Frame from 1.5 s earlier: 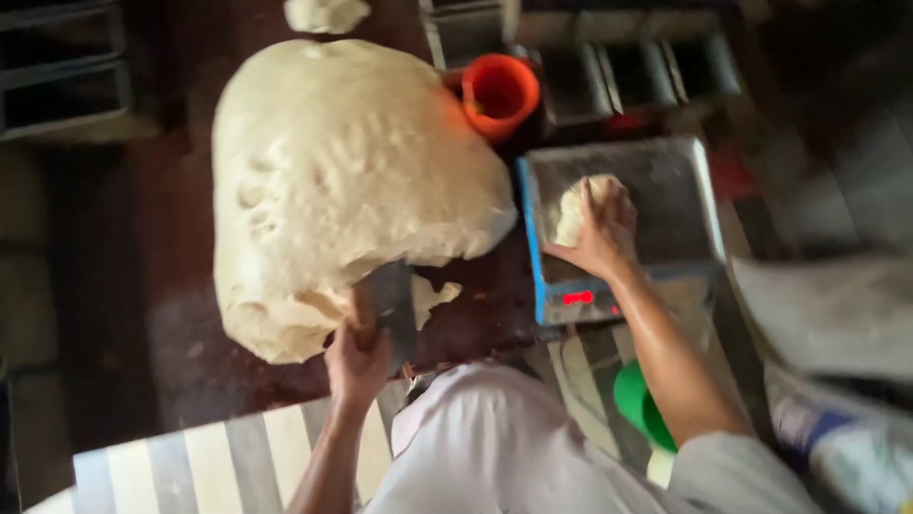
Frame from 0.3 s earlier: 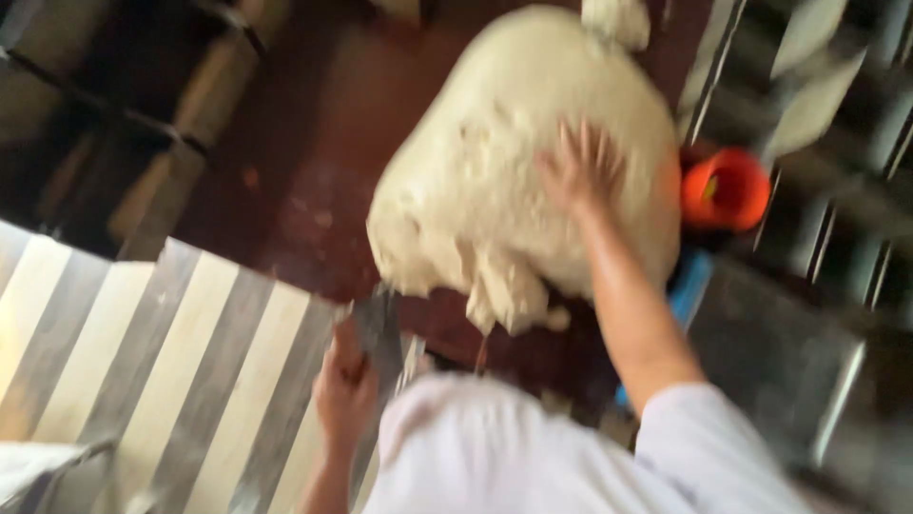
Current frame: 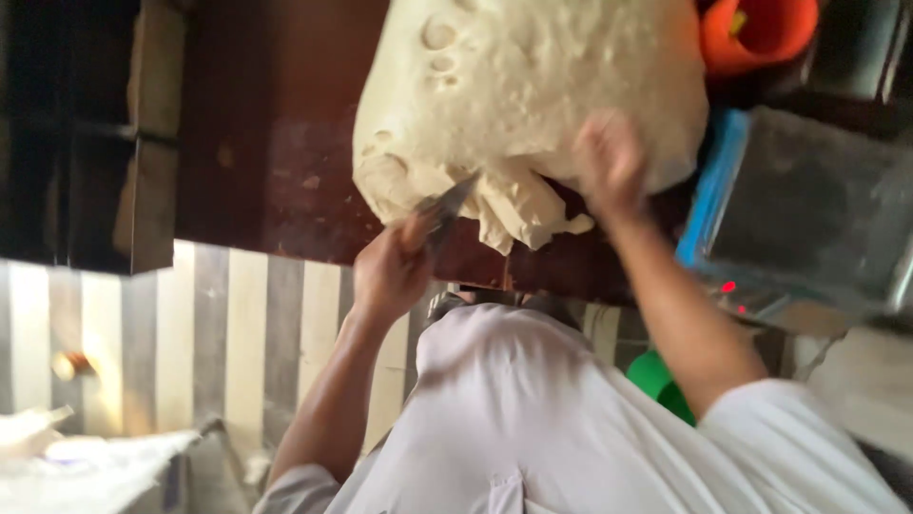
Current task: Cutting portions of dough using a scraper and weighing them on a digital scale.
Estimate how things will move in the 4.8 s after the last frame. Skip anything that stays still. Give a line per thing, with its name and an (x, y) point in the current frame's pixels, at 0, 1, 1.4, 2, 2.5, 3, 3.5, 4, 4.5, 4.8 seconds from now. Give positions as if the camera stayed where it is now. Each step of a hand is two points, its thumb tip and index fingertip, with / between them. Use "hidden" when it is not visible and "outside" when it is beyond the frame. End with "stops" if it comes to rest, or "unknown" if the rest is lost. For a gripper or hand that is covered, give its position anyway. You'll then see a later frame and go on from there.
metal dough scraper with wooden handle: (439, 211) (517, 253) (474, 260) (433, 275) (435, 275) (477, 259) (544, 260) (554, 263) (554, 284) (541, 279)
portion of pale dough: (519, 208) (864, 277) (787, 242) stops
left hand: (420, 244)/(412, 225) (495, 280)/(503, 255) (464, 287)/(448, 273) (428, 297)/(407, 275) (432, 300)/(415, 289) (452, 283)/(459, 256) (514, 279)/(522, 261) (538, 284)/(540, 263) (536, 310)/(545, 293) (527, 306)/(532, 291)
right hand: (585, 134)/(586, 129) (836, 311)/(884, 312) (766, 299)/(788, 289) (568, 220)/(570, 203) (576, 215)/(574, 203) (477, 266)/(470, 253) (659, 341)/(663, 336) (890, 301)/(911, 288) (884, 321)/(883, 311) (901, 304)/(909, 284)

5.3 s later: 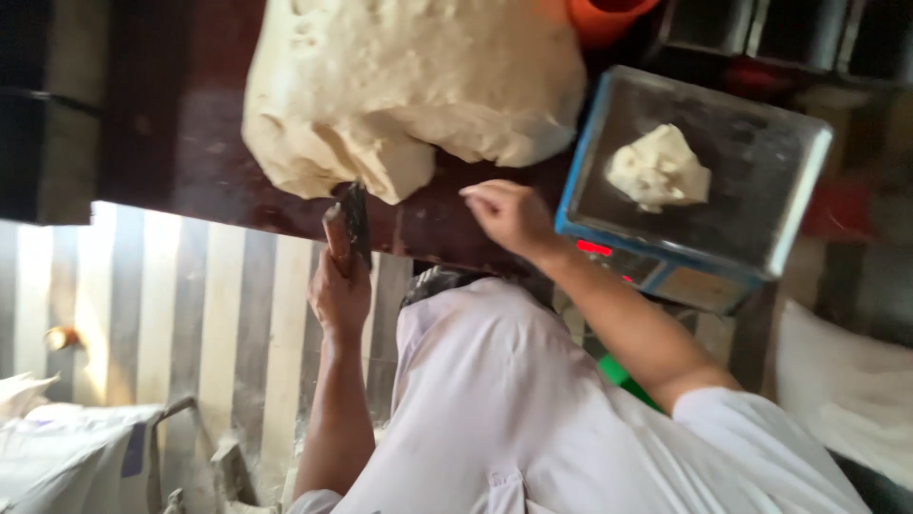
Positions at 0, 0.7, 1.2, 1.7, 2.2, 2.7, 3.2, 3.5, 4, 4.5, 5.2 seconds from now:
metal dough scraper with wooden handle: (348, 231) (390, 176) (413, 158) (406, 192) (408, 200) (345, 244) (375, 214) (379, 225) (362, 209) (332, 217) (328, 147)
portion of pale dough: (658, 168) (658, 168) (658, 168) (680, 186) (734, 64) hidden hidden hidden hidden hidden hidden
left hand: (356, 254)/(343, 244) (379, 189)/(374, 176) (402, 182)/(396, 165) (399, 219)/(390, 201) (394, 232)/(390, 210) (339, 275)/(329, 252) (368, 240)/(359, 233) (369, 248)/(357, 241) (352, 227)/(343, 219) (322, 239)/(313, 228) (311, 176)/(304, 155)
right hand: (471, 198)/(467, 191) (440, 192)/(442, 191) (610, 197)/(679, 166) (689, 195)/(728, 177) (768, 99)/(803, 44) outside outside (642, 7)/(640, 6) (689, 174)/(702, 174) (685, 218)/(718, 204) (410, 189)/(411, 140)

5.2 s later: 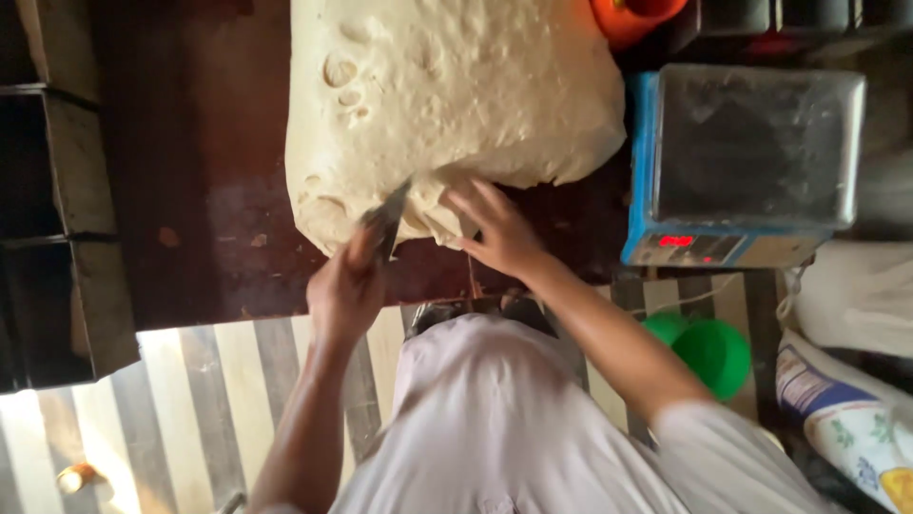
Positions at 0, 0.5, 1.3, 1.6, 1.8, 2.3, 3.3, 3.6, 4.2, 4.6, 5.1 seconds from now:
metal dough scraper with wooden handle: (382, 226) (502, 201) (496, 210) (474, 218) (484, 215) (485, 270) (781, 209) (780, 93) (420, 362) (442, 345) (498, 231)
portion of pale dough: (435, 211) (468, 253) (486, 279) (618, 233) (745, 165) (725, 198) stops
small scrap of dough: hidden hidden hidden hidden hidden hidden (785, 210) (894, 240) (805, 259) (498, 261) (519, 248)
left hand: (372, 258)/(362, 240) (485, 210)/(488, 201) (477, 244)/(471, 198) (468, 243)/(465, 200) (464, 244)/(464, 205) (474, 306)/(459, 269) (766, 236)/(764, 194) (770, 127)/(748, 87) (448, 382)/(401, 375) (461, 376)/(417, 367) (510, 275)/(479, 244)
right hand: (459, 240)/(454, 195) (471, 277)/(479, 248) (470, 288)/(482, 277) (619, 249)/(680, 204) (700, 177)/(749, 152) (846, 282)/(877, 271) (793, 222)/(794, 198) (901, 259)/(888, 238) outside/(790, 248) (532, 247)/(524, 229) (512, 248)/(510, 243)

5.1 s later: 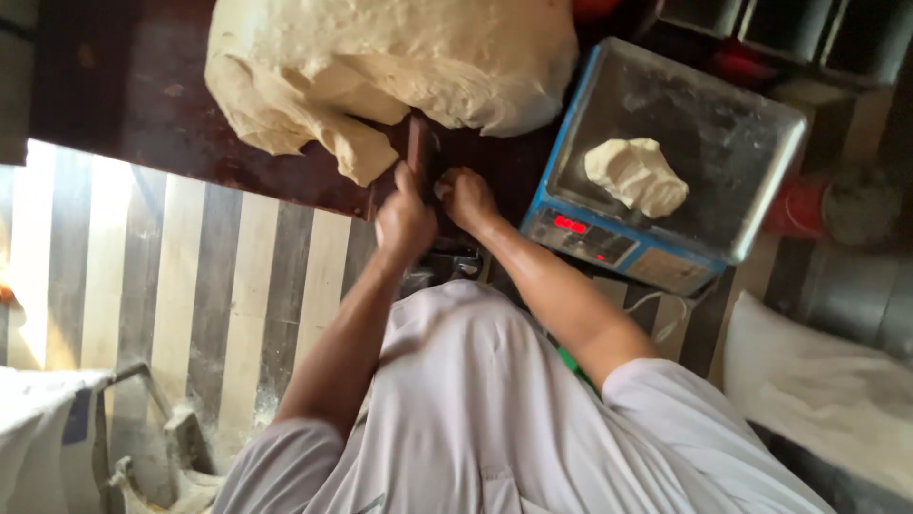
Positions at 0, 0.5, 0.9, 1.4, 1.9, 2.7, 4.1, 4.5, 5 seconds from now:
metal dough scraper with wooden handle: (421, 157) (397, 207) (362, 211) (334, 248) (342, 234) (373, 197) (409, 160) (397, 178) (399, 184)
small scrap of dough: (444, 187) (475, 195) (463, 196) stops
left hand: (423, 205)/(399, 164) (399, 243)/(371, 204) (371, 248)/(335, 214) (343, 285)/(303, 254) (351, 274)/(315, 237) (361, 239)/(349, 202) (380, 207)/(377, 143) (369, 216)/(370, 165) (363, 225)/(373, 176)
right hand: (441, 189)/(442, 186) (479, 193)/(477, 182) (460, 181)/(461, 177) (418, 197)/(419, 194) (694, 228)/(668, 204) (527, 212)/(526, 202) (483, 204)/(485, 205) (653, 171)/(652, 165) (650, 174)/(671, 150)

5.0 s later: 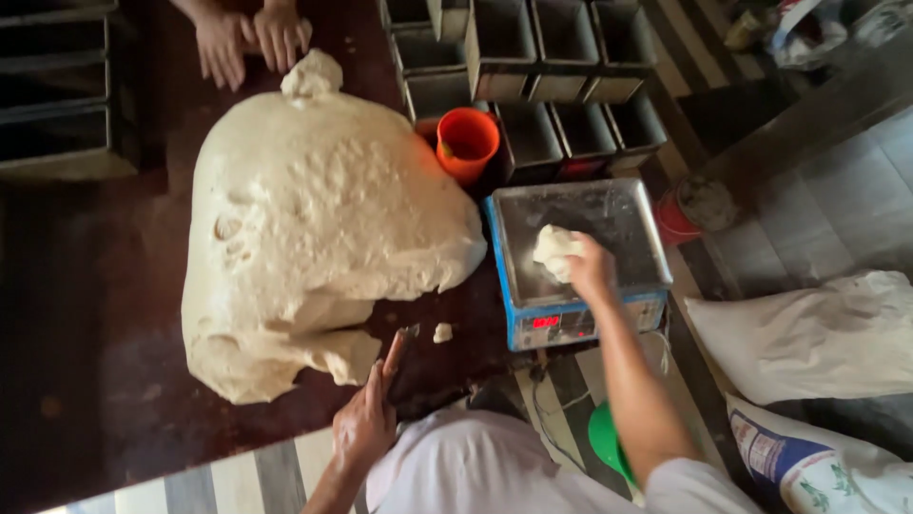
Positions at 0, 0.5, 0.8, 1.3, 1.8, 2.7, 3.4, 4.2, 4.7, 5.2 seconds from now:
metal dough scraper with wooden handle: (398, 357) (413, 362) (409, 369) (387, 402) (340, 392) (299, 352) (293, 385) (254, 394) (162, 467) (184, 430)
portion of pale dough: (561, 251) (597, 252) (582, 257) (190, 79) hidden hidden hidden hidden hidden hidden
portion of pale dough: hidden hidden hidden hidden (310, 369) (329, 402) (417, 386) (535, 254) stops
left hand: (383, 406)/(375, 362) (400, 409)/(389, 367) (406, 425)/(388, 382) (410, 452)/(371, 428) (345, 432)/(326, 422) (282, 378)/(282, 370) (273, 416)/(271, 398) (244, 438)/(236, 423) (172, 490)/(150, 485) (176, 473)/(160, 439)
right hand: (568, 254)/(570, 232) (586, 248)/(605, 242) (582, 230)/(585, 223) (204, 75)/(196, 51) (273, 234)/(259, 205) (333, 415)/(315, 403) (405, 396)/(403, 341) (386, 357)/(385, 354) (207, 422)/(195, 397) (256, 400)/(255, 395)

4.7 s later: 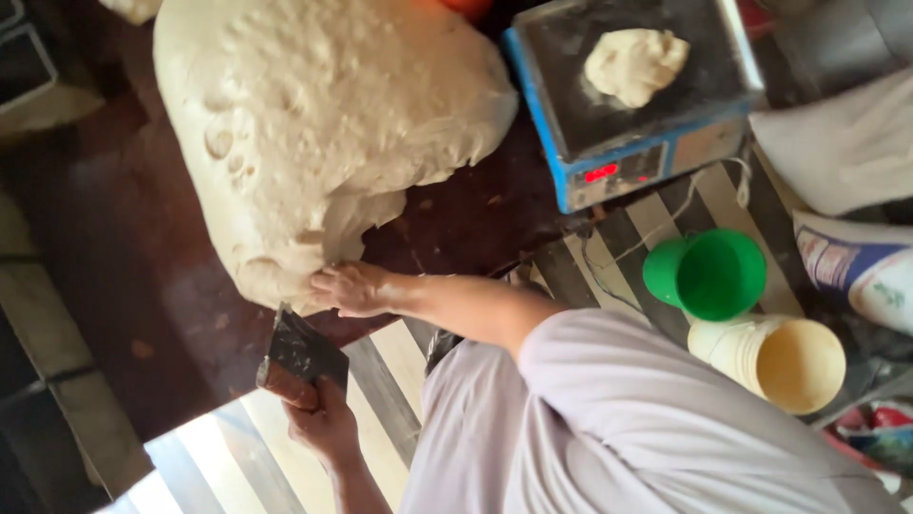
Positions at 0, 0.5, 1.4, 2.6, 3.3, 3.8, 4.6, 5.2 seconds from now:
metal dough scraper with wooden handle: (302, 360) (306, 325) (375, 264) (414, 284) (425, 283) (673, 74) (407, 384) (434, 348)
left hand: (321, 377)/(299, 376) (316, 363)/(288, 337) (367, 303)/(363, 289) (422, 323)/(413, 303) (432, 318)/(424, 298) (674, 85)/(657, 72) (424, 385)/(399, 385) (449, 351)/(434, 355)
right hand: (322, 315)/(299, 296) (359, 287)/(356, 283) (406, 296)/(400, 298) (784, 107)/(790, 95) (707, 67)/(729, 16) (721, 45)/(716, 34) (906, 97)/(762, 58) (624, 110)/(630, 48)

